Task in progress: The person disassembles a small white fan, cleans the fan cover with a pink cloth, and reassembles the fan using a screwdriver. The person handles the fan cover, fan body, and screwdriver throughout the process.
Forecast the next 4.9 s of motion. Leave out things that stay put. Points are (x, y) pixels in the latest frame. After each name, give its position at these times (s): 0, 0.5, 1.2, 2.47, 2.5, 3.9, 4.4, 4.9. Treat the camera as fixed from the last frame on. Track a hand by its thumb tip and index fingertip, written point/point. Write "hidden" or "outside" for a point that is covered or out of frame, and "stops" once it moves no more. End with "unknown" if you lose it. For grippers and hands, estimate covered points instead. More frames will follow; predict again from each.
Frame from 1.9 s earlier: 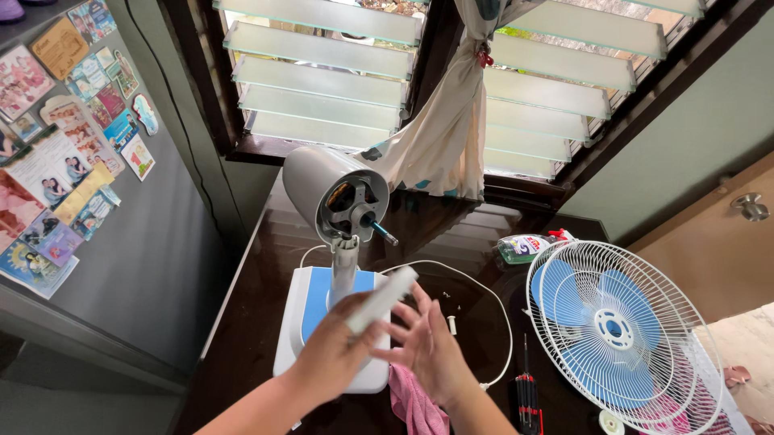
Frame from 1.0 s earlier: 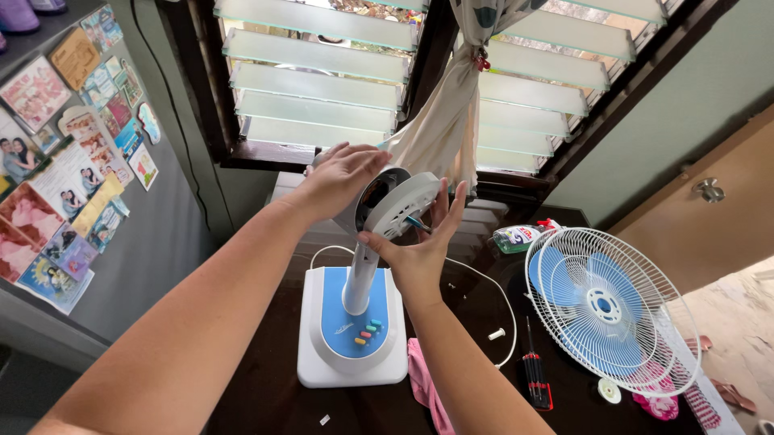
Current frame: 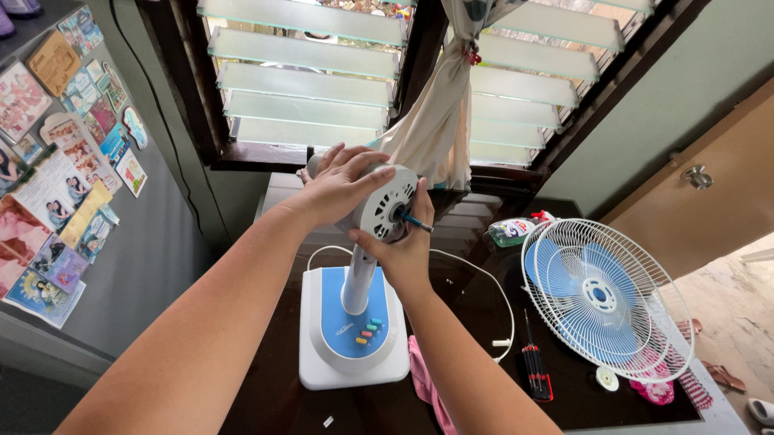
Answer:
left hand: (389, 178)/(383, 159) (376, 156)/(386, 161) (383, 159)/(381, 151) (396, 182)/(392, 158) (394, 179)/(391, 157) (377, 247)/(322, 151) (380, 236)/(319, 150) (379, 256)/(312, 155)
right hand: (354, 236)/(427, 180) (356, 232)/(427, 180) (358, 231)/(422, 175) (359, 240)/(425, 180) (359, 239)/(424, 180) (414, 211)/(406, 185) (419, 195)/(405, 192) (408, 211)/(387, 188)

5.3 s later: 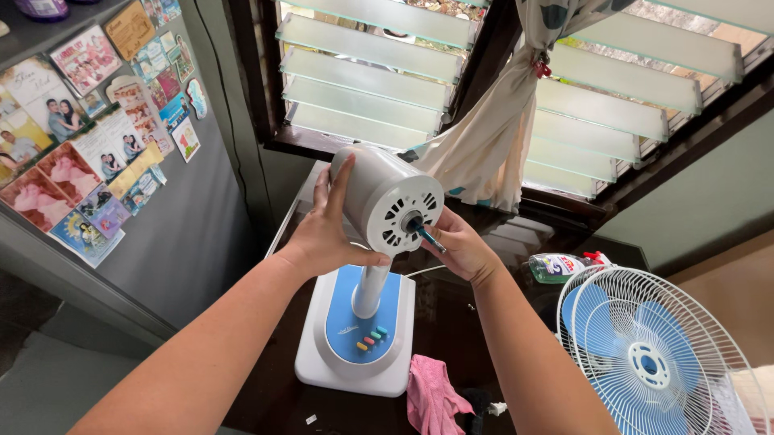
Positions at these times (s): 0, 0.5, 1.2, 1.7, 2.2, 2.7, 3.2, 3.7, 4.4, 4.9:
white round vented motor cover: (405, 216) (402, 215) (412, 210) (403, 207) stops
white and blue fan body: (371, 279) (365, 278) (349, 270) (336, 273) (332, 271) (335, 270) (336, 267) (341, 272) (355, 276) (376, 275)
left hand: (380, 271)/(345, 156) (382, 151)/(375, 127) (346, 240)/(344, 159) (354, 248)/(396, 153) (352, 250)/(397, 152) (356, 249)/(397, 145) (363, 249)/(400, 151) (367, 255)/(397, 150) (384, 242)/(404, 159) (368, 243)/(415, 165)
right hand: (426, 226)/(414, 203) (367, 258)/(462, 198) (391, 238)/(413, 173) (379, 238)/(410, 173) (372, 246)/(417, 170) (410, 198)/(418, 175) (404, 198)/(410, 171) (420, 187)/(405, 166) (400, 246)/(413, 205) (382, 256)/(416, 214)

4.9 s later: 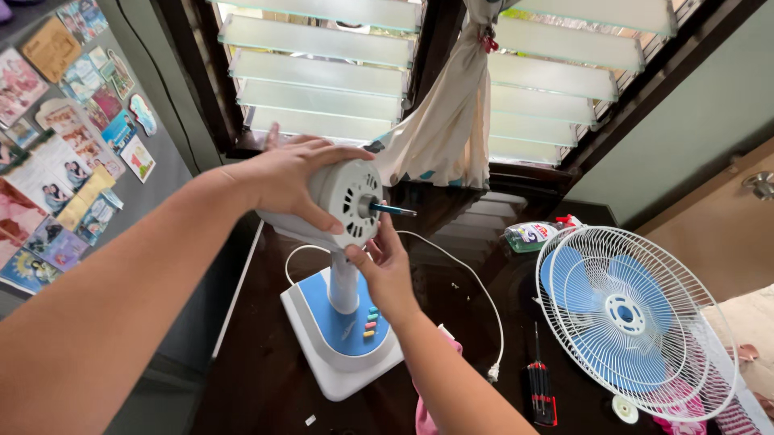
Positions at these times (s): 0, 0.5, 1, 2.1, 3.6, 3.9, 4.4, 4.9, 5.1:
white round vented motor cover: (357, 203) (353, 215) (365, 220) stops
white and blue fan body: (343, 272) (354, 280) (362, 286) stops
left hand: (329, 241)/(367, 156) (330, 244)/(260, 153) (335, 239)/(321, 141) (338, 234)/(327, 143) (346, 224)/(321, 146) (350, 211)/(326, 143) stops
right hand: (347, 251)/(379, 205) (332, 264)/(393, 212) (406, 232)/(414, 199) (389, 177)/(371, 160) (399, 166)/(372, 165) (393, 181)/(378, 165) (400, 185)/(383, 170) (399, 192)/(386, 172) (400, 192)/(387, 173)

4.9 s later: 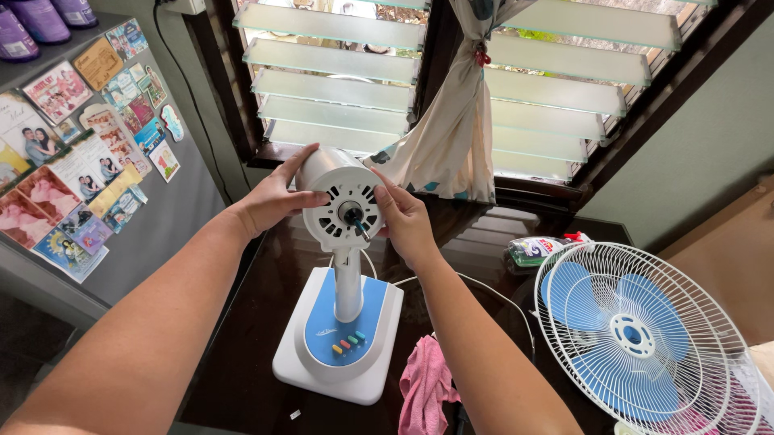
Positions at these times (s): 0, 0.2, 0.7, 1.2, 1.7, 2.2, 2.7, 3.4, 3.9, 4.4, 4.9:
white and blue fan body: (347, 277) (348, 277) (352, 280) (353, 275) (355, 268) (353, 268) (348, 278) (338, 282) (335, 283) (329, 285) (328, 284)
small metal screw: (465, 306) (465, 306) (465, 306) (465, 306) (464, 301) (473, 304) (389, 211) (341, 202) stops
right hand: (378, 186)/(371, 170) (379, 187)/(372, 171) (432, 252)/(424, 246) (506, 336)/(505, 325) (462, 312)/(467, 299) (473, 305)/(473, 302) (395, 213)/(394, 208) (356, 208)/(354, 194) (353, 204)/(353, 194) stops

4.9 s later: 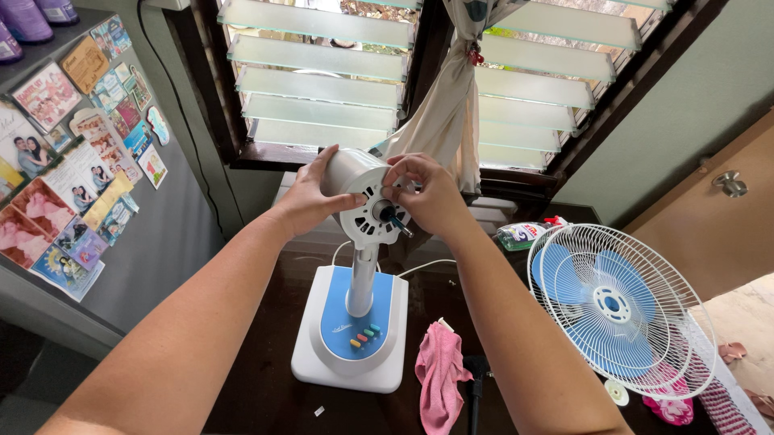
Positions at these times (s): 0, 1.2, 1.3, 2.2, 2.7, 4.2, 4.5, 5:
white and blue fan body: (363, 273) (362, 273) (363, 272) (380, 259) (379, 259) (381, 254) (381, 257) (381, 262)
small metal screw: (385, 191) (408, 192) hidden hidden hidden hidden hidden hidden
left hand: (362, 207)/(333, 144) (362, 207)/(334, 145) (361, 206)/(332, 144) (365, 243)/(303, 160) (361, 242)/(305, 159) (362, 210)/(337, 143) stops
right hand: (386, 193)/(387, 183) (412, 200)/(412, 194) (441, 215)/(440, 214) (426, 233)/(417, 204) (394, 213)/(371, 187) (399, 173)/(384, 157) (403, 169)/(388, 158) (433, 181)/(411, 176)

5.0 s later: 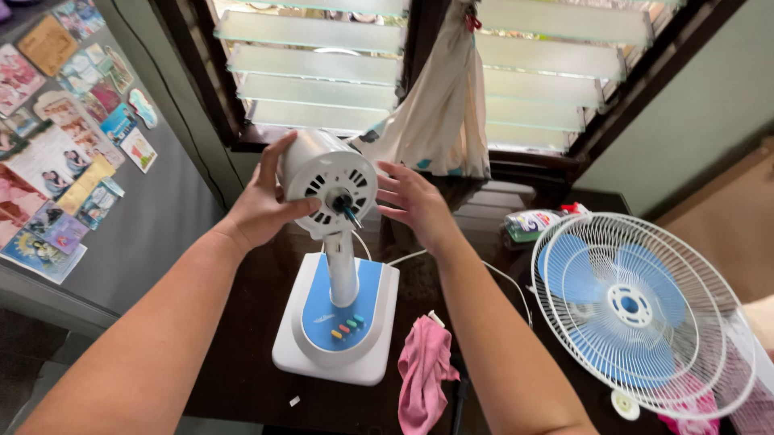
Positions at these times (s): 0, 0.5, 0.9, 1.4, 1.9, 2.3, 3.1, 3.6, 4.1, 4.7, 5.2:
small metal screw: hidden (472, 331) (464, 318) (395, 223) (360, 197) (359, 197) (355, 197) (358, 199) (355, 199) (335, 182) (333, 183)
right hand: (403, 172)/(385, 164) (480, 335)/(482, 322) (463, 316)/(467, 313) (405, 224)/(404, 220) (367, 206)/(368, 192) (363, 207)/(365, 195) (359, 204)/(358, 197) (365, 205)/(363, 200) (363, 204)/(359, 197) (339, 190)/(339, 178) (339, 189)/(338, 176)

